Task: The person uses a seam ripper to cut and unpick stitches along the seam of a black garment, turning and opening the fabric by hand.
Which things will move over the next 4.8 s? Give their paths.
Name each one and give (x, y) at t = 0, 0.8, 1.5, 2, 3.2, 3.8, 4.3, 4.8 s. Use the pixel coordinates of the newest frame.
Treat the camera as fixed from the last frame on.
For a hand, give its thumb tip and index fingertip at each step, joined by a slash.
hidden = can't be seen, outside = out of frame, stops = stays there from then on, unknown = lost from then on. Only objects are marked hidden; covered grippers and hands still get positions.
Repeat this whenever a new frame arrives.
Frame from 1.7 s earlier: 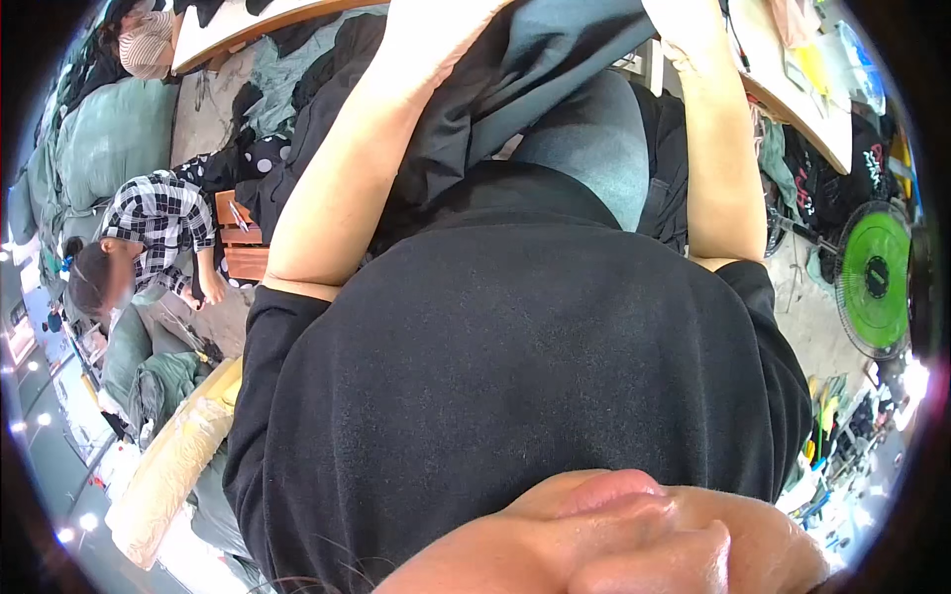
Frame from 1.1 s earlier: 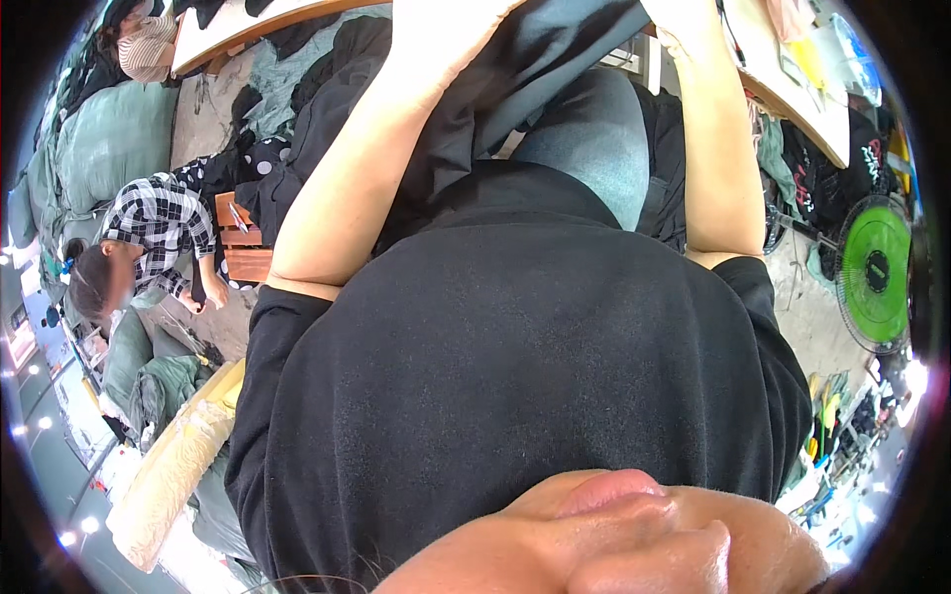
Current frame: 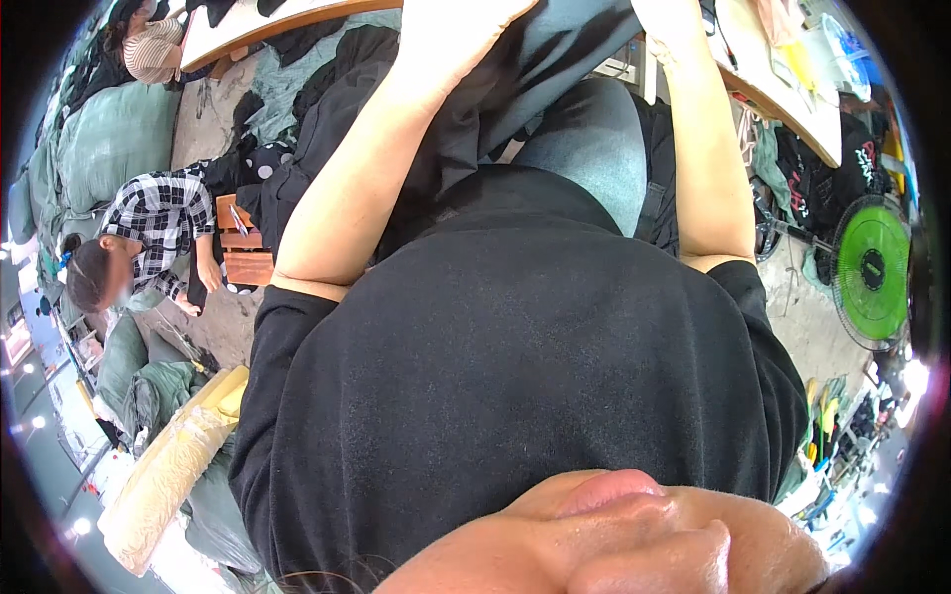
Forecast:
black garment: (483, 86) (459, 97) (497, 106) (464, 89) (410, 133) (382, 149) (409, 136) (399, 136)
orange-handled seam ripper: hidden hidden (436, 58) (402, 40) (380, 207) (369, 210) (370, 160) (359, 166)
left hand: outside (450, 11)/(449, 4) (449, 80)/(460, 69) (407, 66)/(421, 56) (377, 218)/(372, 201) (376, 219)/(366, 208) (394, 167)/(385, 156) (385, 171)/(388, 168)
right hand: outside (535, 71)/(567, 68) (624, 66)/(639, 58) (467, 155)/(481, 144) (407, 200)/(404, 196) (408, 196)/(405, 191) (418, 181)/(419, 172) (413, 175)/(412, 169)

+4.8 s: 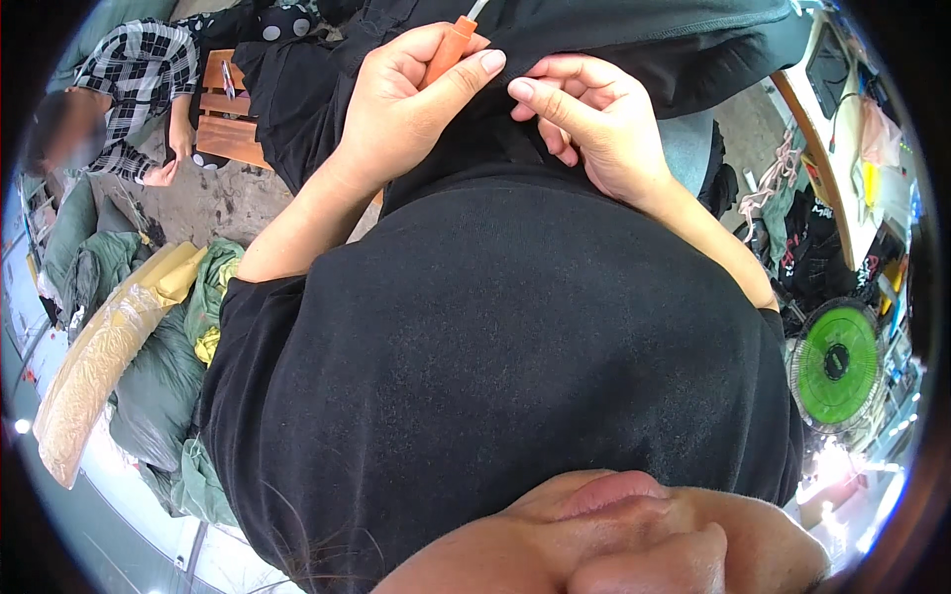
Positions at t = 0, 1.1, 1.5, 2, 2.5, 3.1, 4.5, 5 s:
black garment: (528, 33) (503, 52) (505, 51) (507, 49) (509, 48) (506, 49) (513, 46) (513, 47)
orange-handled seam ripper: (453, 45) (456, 120) (469, 116) (475, 117) (480, 116) (488, 112) stops
left hand: (493, 65)/(488, 63) (436, 130)/(447, 110) (451, 127)/(461, 107) (459, 128)/(465, 112) (466, 130)/(468, 112) (478, 129)/(484, 108) stops
right hand: (530, 87)/(519, 78) (499, 114)/(501, 120) (502, 114)/(505, 120) (504, 118)/(502, 120) stops

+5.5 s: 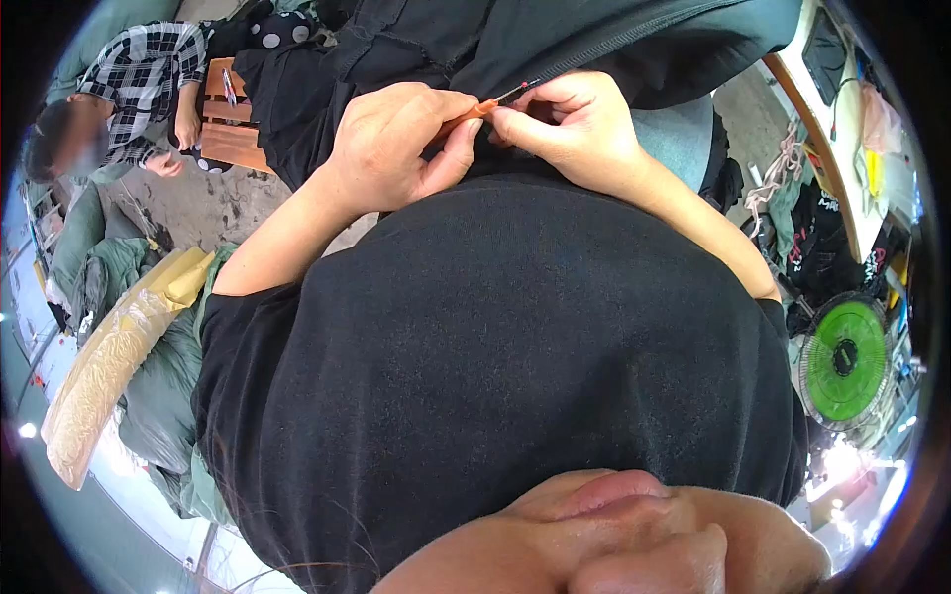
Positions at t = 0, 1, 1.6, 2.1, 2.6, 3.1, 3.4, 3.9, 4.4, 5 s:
black garment: (498, 45) (496, 45) (501, 41) (514, 32) (559, 21) (652, 57) (663, 59) (645, 54) (658, 44) outside
orange-handled seam ripper: (481, 108) (478, 110) (489, 107) (507, 97) (544, 74) (592, 55) (605, 50) (594, 59) outside (616, 38)
left hand: (472, 126)/(472, 108) (467, 127)/(469, 109) (484, 123)/(483, 103) (507, 109)/(507, 93) (544, 84)/(550, 69) (597, 63)/(597, 54) (612, 56)/(616, 48) (595, 61)/(596, 56) (653, 12)/(649, 4) (646, 62)/(632, 53)
right hand: (493, 122)/(493, 123) (492, 119)/(490, 119) (498, 121)/(496, 121) (504, 120)/(516, 127) (506, 126)/(510, 122) (516, 132)/(520, 125) (514, 130)/(523, 125) (516, 138)/(521, 125) (521, 141)/(536, 135) (676, 56)/(676, 46)

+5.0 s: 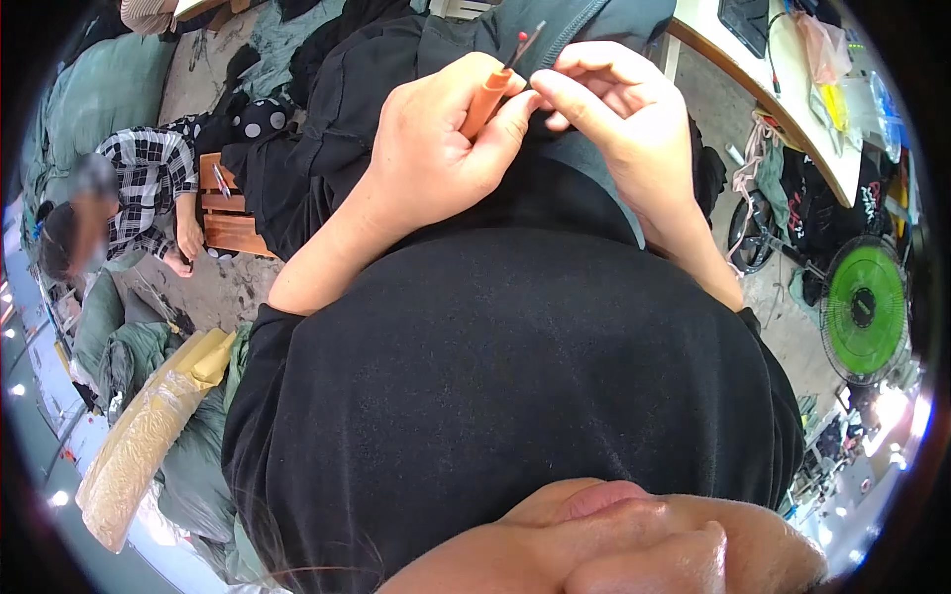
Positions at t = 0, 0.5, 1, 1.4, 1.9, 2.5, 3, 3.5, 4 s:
black garment: (446, 45) (436, 62) (429, 69) (423, 69) (388, 82) (365, 94) (370, 74) (372, 73) (365, 84)
orange-handled seam ripper: (492, 91) (500, 104) (510, 103) (521, 91) (526, 80) (566, 21) (546, 59) (549, 55) (572, 31)
left hand: (526, 102)/(511, 99) (503, 127)/(495, 120) (510, 127)/(504, 115) (521, 113)/(508, 114) (530, 95)/(517, 95) (566, 30)/(552, 32) (541, 86)/(528, 81) (540, 78)/(540, 68) (574, 50)/(564, 45)

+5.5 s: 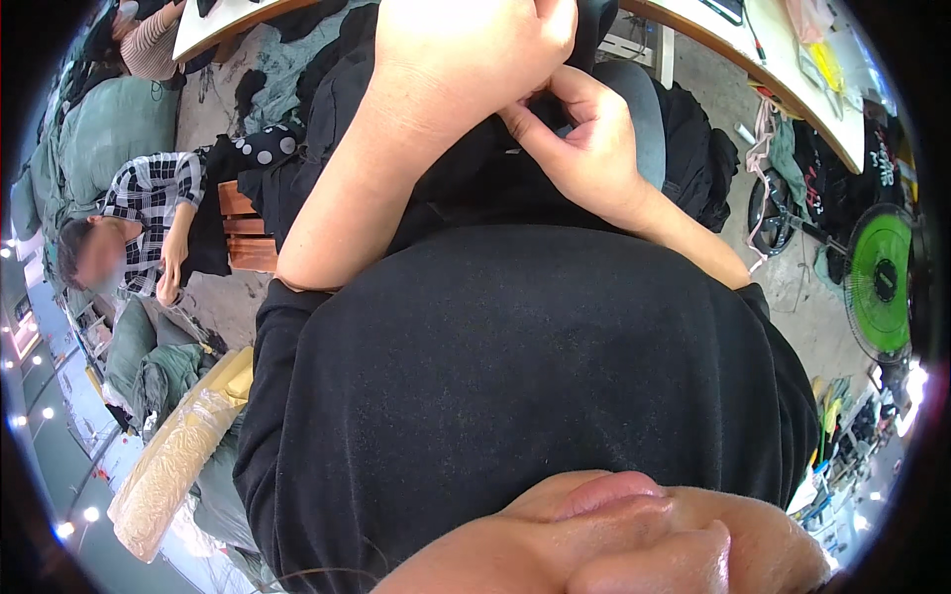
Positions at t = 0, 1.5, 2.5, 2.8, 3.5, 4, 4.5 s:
black garment: (461, 156) (477, 42) (373, 69) (344, 88) (335, 104) (337, 103) (510, 104)
orange-handled seam ripper: hidden (491, 66) (480, 77) (488, 53) (506, 22) (516, 14) outside
left hand: outside (493, 94)/(485, 81) (471, 96)/(471, 81) (478, 77)/(472, 65) (500, 51)/(490, 42) (510, 41)/(498, 36) (452, 18)/outside
right hand: (501, 108)/(507, 100) (507, 108)/(504, 93) (488, 98)/(496, 86) (487, 99)/(496, 90) (489, 110)/(506, 96) (486, 108)/(502, 90) (575, 44)/(569, 23)

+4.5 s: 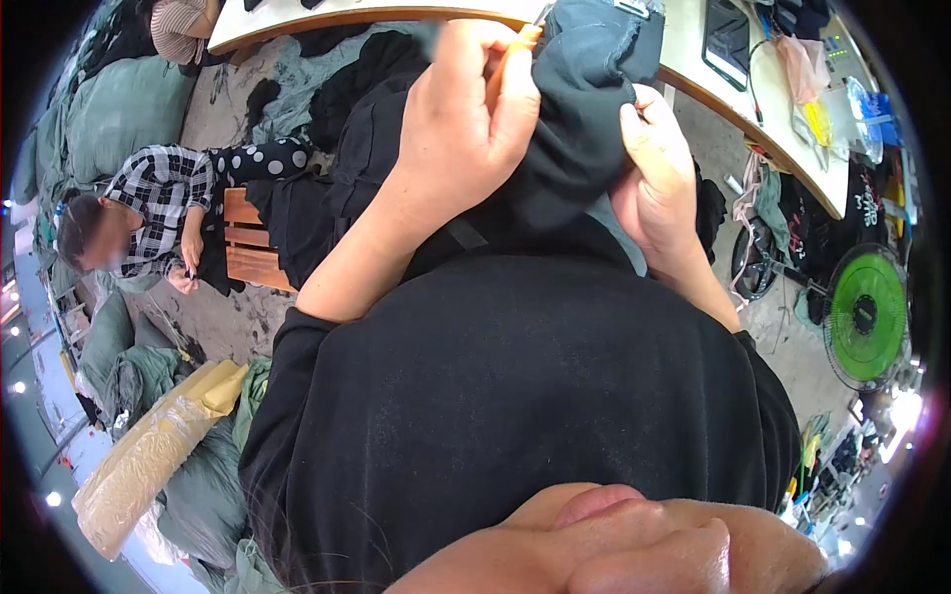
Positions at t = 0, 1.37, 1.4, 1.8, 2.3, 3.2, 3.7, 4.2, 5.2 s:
black garment: (557, 156) (510, 158) (510, 158) (513, 129) (516, 101) (538, 103) (500, 114) (494, 141) (509, 162)
orange-handled seam ripper: (514, 52) (432, 56) (428, 54) hidden hidden hidden hidden (472, 65) (511, 68)
left hand: (528, 75)/(512, 51) (469, 88)/(470, 63) (470, 84)/(471, 61) (533, 10)/(530, 2) outside outside outside (508, 82)/(511, 60) (565, 86)/(538, 68)
right hand: (619, 112)/(614, 92) (613, 125)/(626, 102) (610, 124)/(621, 106) (637, 92)/(653, 96) (640, 58)/(653, 78) (631, 45)/(656, 87) (874, 183)/(854, 162) (566, 136)/(547, 137) (560, 124)/(553, 112)

